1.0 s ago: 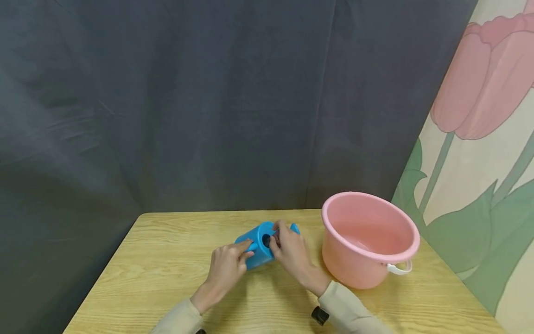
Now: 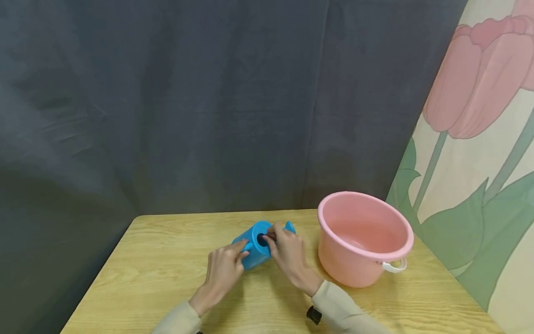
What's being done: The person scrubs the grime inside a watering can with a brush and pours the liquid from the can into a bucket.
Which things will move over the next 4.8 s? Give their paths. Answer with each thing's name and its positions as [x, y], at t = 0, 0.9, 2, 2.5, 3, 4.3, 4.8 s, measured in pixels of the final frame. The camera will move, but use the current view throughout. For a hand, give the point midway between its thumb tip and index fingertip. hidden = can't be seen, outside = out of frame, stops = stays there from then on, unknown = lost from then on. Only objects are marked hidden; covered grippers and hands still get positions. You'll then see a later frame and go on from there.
right hand: [272, 235] [281, 236] [281, 234] [277, 236] [278, 236] [281, 227] [286, 224]

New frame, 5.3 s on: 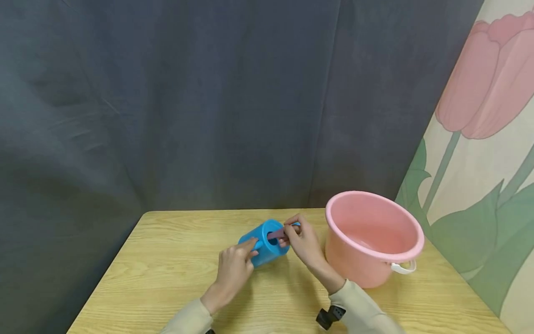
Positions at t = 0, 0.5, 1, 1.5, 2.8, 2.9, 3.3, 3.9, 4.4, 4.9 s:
right hand: [291, 226] [294, 222] [287, 228] [286, 232] [291, 233] [290, 234] [290, 239] [289, 236] [284, 242] [278, 241]

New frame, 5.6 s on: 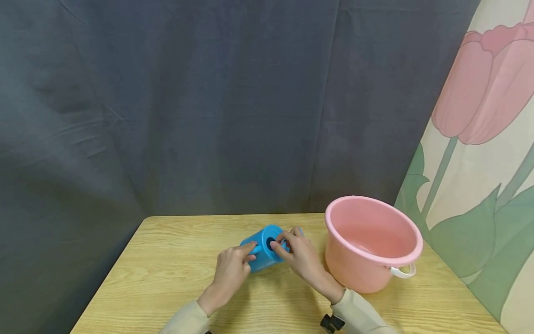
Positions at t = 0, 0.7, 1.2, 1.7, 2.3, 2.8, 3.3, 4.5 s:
right hand: [280, 245] [282, 239] [284, 242] [285, 242] [285, 241] [285, 240] [284, 244] [292, 237]

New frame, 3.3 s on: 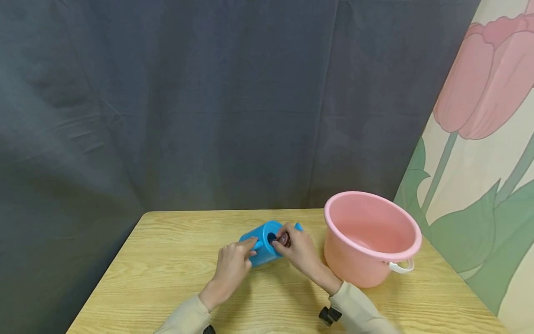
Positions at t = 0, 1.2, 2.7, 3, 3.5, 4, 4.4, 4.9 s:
right hand: [282, 240] [291, 233] [289, 248] [286, 249] [289, 248] [300, 245] [304, 244] [305, 242]

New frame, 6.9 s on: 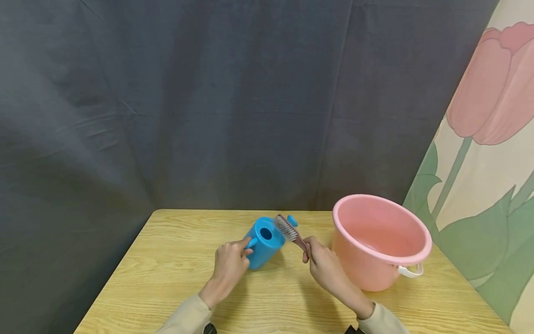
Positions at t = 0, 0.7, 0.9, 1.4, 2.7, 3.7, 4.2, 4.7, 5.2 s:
purple scrub brush: [299, 241] [303, 248] [304, 250] [306, 247] [314, 265] [317, 272] stops
right hand: [310, 246] [315, 253] [314, 252] [312, 249] [319, 269] [322, 275] [322, 275] [323, 275] [322, 268]

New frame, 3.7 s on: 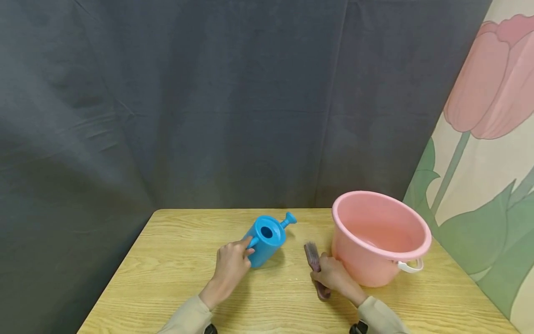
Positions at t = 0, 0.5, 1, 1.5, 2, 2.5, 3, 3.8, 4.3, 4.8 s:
blue watering can: [264, 240] [265, 242] [263, 242] [263, 241] [265, 242] [269, 241] [272, 239] [276, 238] [277, 237] [282, 228]
left hand: [256, 253] [261, 254] [261, 250] [259, 244] [261, 241] [264, 240] [267, 237] [269, 235] [272, 234] [276, 224]
right hand: [323, 272] [322, 272] [323, 272] [323, 265] [323, 258] [330, 249] [353, 238] [387, 233] [400, 236] [400, 238]

